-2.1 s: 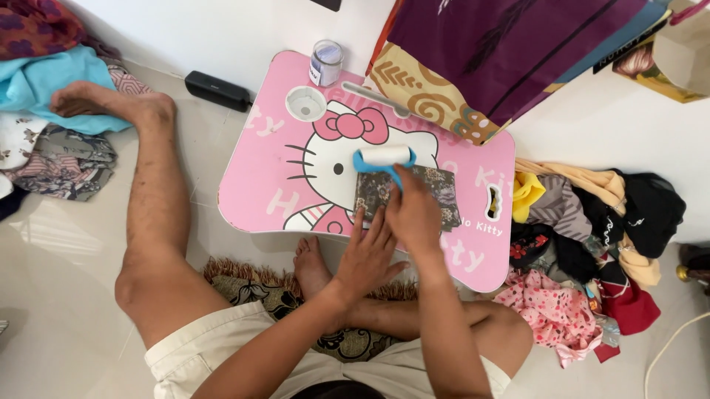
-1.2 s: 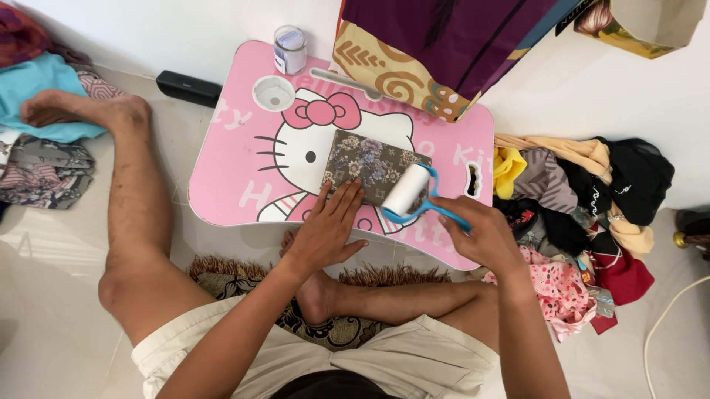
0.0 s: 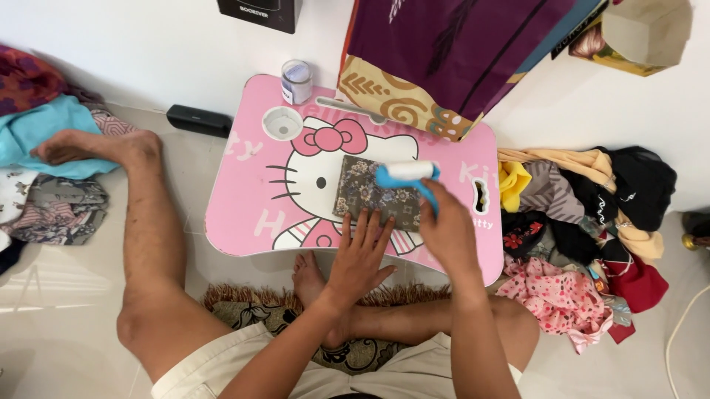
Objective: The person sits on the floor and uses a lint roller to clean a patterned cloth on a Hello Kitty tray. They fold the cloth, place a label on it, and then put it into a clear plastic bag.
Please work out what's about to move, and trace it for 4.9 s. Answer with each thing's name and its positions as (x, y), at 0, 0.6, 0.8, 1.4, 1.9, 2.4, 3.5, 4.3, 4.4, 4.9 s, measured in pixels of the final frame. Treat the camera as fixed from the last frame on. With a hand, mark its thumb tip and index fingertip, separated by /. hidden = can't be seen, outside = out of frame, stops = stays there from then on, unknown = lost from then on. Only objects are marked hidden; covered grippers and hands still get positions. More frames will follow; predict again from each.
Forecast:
blue lint roller: (410, 181) (373, 161) (482, 139) (638, 57) stops
white hijabku label: hidden hidden hidden hidden hidden hidden hidden (372, 152) (377, 158) (400, 193)
left hand: (394, 268)/(392, 220) (387, 272)/(385, 226) (387, 260)/(379, 224) (388, 265)/(378, 218) (386, 256)/(389, 220) (285, 127)/(293, 121) (279, 51)/(283, 54) (361, 163)/(357, 146) (369, 173)/(361, 157) (399, 214)/(393, 208)
right hand: (421, 204)/(416, 181) (388, 181)/(387, 158) (483, 181)/(493, 156) (622, 78)/(677, 47) (489, 206)/(477, 200) (458, 222)/(458, 213) (455, 218)/(459, 203) (448, 212)/(454, 203) (452, 208)/(457, 201) (412, 200)/(417, 194)

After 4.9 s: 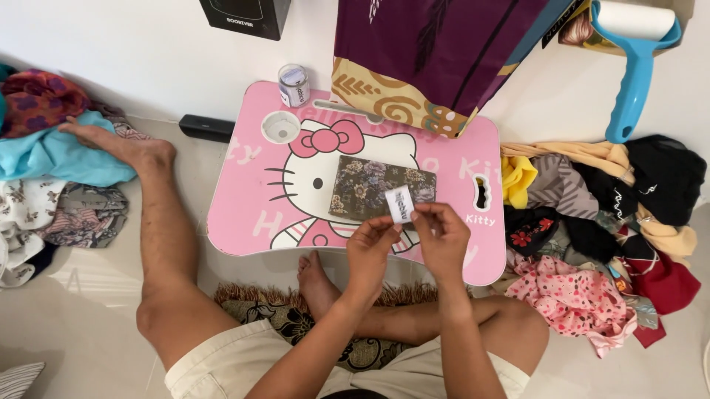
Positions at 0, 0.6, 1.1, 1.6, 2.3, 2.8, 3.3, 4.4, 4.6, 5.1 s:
folded grey floral cloth: (382, 191) (382, 191) (386, 192) (388, 199) (388, 209) (394, 216) (395, 218) (392, 212) (395, 210) (389, 209)
white hijabku label: (399, 204) (397, 175) (393, 172) (389, 178) (395, 193) (399, 202) (402, 204) (393, 198) hidden hidden
left hand: (399, 226)/(393, 219) (365, 226)/(363, 217) (378, 232)/(365, 206) (374, 241)/(365, 211) (357, 249)/(365, 218) (358, 237)/(369, 227) (366, 240)/(379, 232) (371, 219)/(374, 196) (372, 203)/(372, 189) (368, 197)/(361, 190)
right hand: (413, 211)/(417, 205) (409, 169)/(403, 164) (397, 187)/(387, 168) (397, 198)/(388, 183) (398, 248)/(388, 223) (406, 245)/(395, 231) (405, 247)/(401, 232) (416, 224)/(409, 207) (415, 215)/(410, 197) (421, 205)/(419, 196)

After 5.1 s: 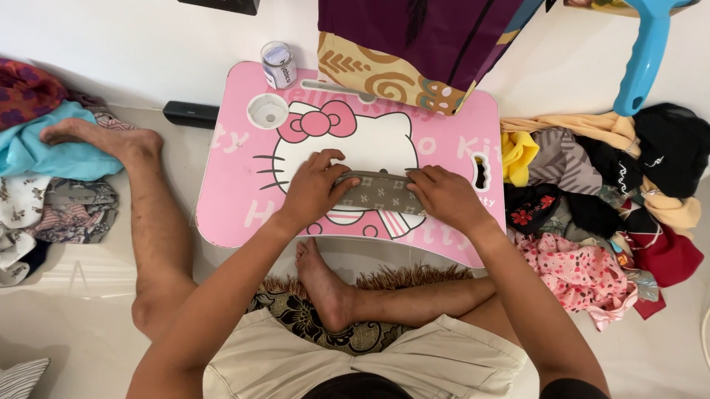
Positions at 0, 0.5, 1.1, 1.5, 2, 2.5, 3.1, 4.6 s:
folded grey floral cloth: (378, 192) (371, 195) (368, 202) (365, 223) (377, 237) (380, 225) (393, 210) (398, 210)
left hand: (356, 180)/(348, 173) (352, 183)/(348, 168) (349, 226)/(329, 205) (392, 271)/(349, 233) (392, 277)/(353, 234) (392, 269)/(355, 222) (361, 200)/(347, 199) outside
right hand: (411, 186)/(410, 177) (376, 191)/(364, 165) (369, 190)/(357, 167) (369, 215)/(364, 182) (365, 222)/(361, 182) (374, 209)/(368, 177) (391, 195)/(405, 158) (400, 199)/(417, 164)

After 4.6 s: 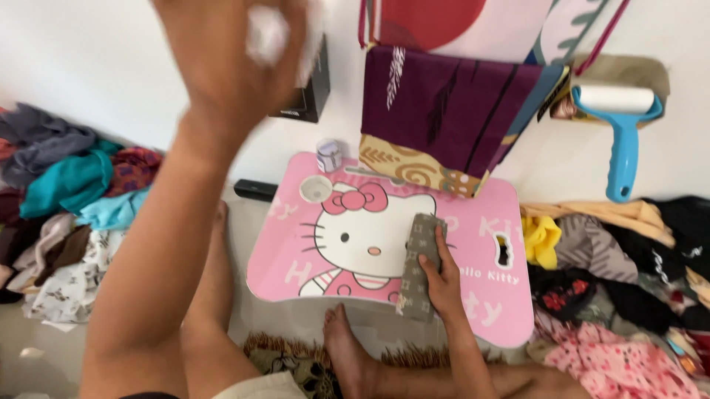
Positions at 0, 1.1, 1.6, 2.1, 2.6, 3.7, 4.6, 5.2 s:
folded grey floral cloth: (422, 267) (416, 283) (395, 285) (396, 278) (399, 281) (401, 282) (412, 281) (411, 282)
clear plastic bag: (272, 35) (377, 246) (359, 247) (356, 236) (356, 236) (356, 236) (369, 248) (366, 259)
bunch of translucent plastic bags: (304, 44) (327, 109) (327, 109) (305, 65) (294, 20) (276, 21) hidden hidden
left hand: outside/(275, 12) (376, 289)/(365, 292) (353, 267)/(341, 252) (326, 103)/(284, 69) (296, 10)/outside (341, 66)/(295, 54) (375, 277)/(367, 257) (343, 237)/(324, 226)
right hand: (423, 256)/(439, 228) (423, 272)/(444, 243) (392, 271)/(407, 239) (395, 267)/(410, 235) (397, 268)/(410, 237) (398, 271)/(412, 239) (415, 274)/(428, 243) (422, 273)/(437, 244)

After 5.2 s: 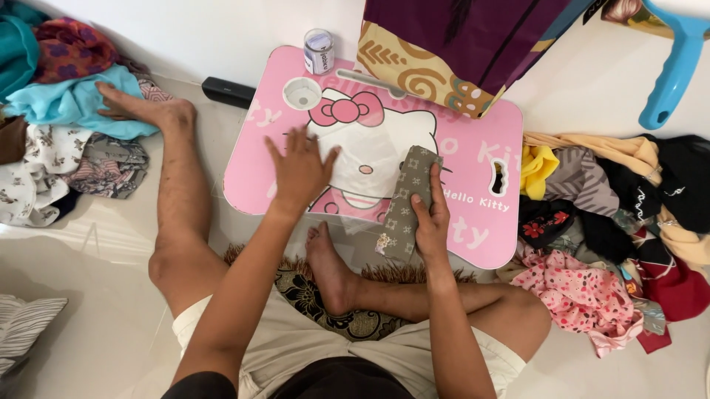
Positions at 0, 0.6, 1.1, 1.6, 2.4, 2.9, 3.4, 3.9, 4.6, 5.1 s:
folded grey floral cloth: (407, 204) (400, 212) (422, 249) (408, 291) (391, 294) (391, 282) (396, 277) (393, 244) (403, 227) (393, 224)
clear plastic bag: (361, 177) (357, 195) (355, 214) (347, 194) (370, 201) (385, 206) (388, 211) (386, 214) (396, 216) (390, 213)
left hand: (338, 151)/(315, 138) (338, 207)/(333, 220) (370, 237)/(366, 239) (356, 214)/(358, 215) (387, 237)/(387, 234) (376, 234)/(387, 230) (385, 238)/(390, 233) (367, 229)/(418, 221) (369, 216)/(409, 200) (366, 202)/(394, 196)
right hand: (420, 195)/(439, 166) (407, 203)/(424, 171) (431, 243)/(454, 208) (407, 282)/(419, 241) (387, 278)/(393, 245) (393, 280)/(433, 234) (390, 276)/(432, 223) (403, 282)/(440, 232) (407, 281)/(466, 239) (406, 275)/(457, 238)

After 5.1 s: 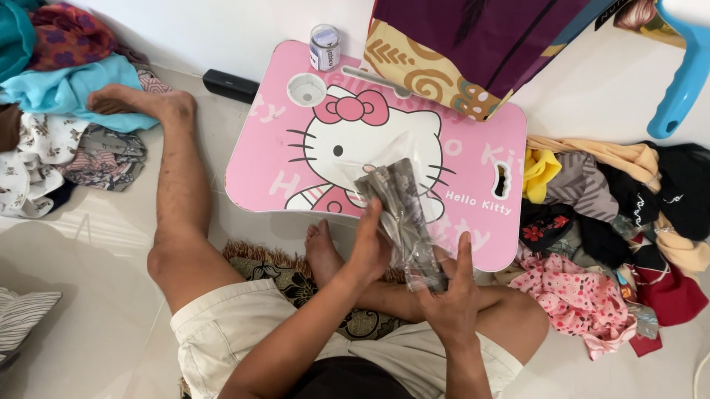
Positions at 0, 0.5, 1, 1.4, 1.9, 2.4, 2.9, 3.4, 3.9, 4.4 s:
folded grey floral cloth: (403, 224) (395, 221) (398, 219) (398, 221) (395, 212) (385, 195) (383, 191) (386, 201) (405, 205) (447, 202)
white hijabku label: hidden hidden (391, 224) (393, 223) (392, 214) (383, 200) (379, 201) (373, 205) (388, 197) hidden
clear plastic bag: (401, 213) (394, 219) (397, 220) (398, 221) (395, 214) (385, 198) (383, 195) (390, 207) (409, 209) (452, 194)
left hand: (378, 202)/(405, 196) (388, 202)/(397, 206) (373, 196)/(379, 202) (378, 201)/(393, 205) (373, 199)/(388, 200) (365, 191)/(375, 191) (352, 193)/(370, 184) (336, 190)/(359, 185) (349, 185)/(375, 185) (400, 213)/(379, 185)
right hand: (413, 275)/(466, 240) (395, 286)/(453, 246) (424, 289)/(466, 267) (439, 281)/(483, 262) (432, 272)/(440, 254) (430, 259)/(431, 241) (428, 247)/(417, 250) (435, 253)/(428, 260) (438, 233)/(488, 194) (478, 193)/(502, 180)

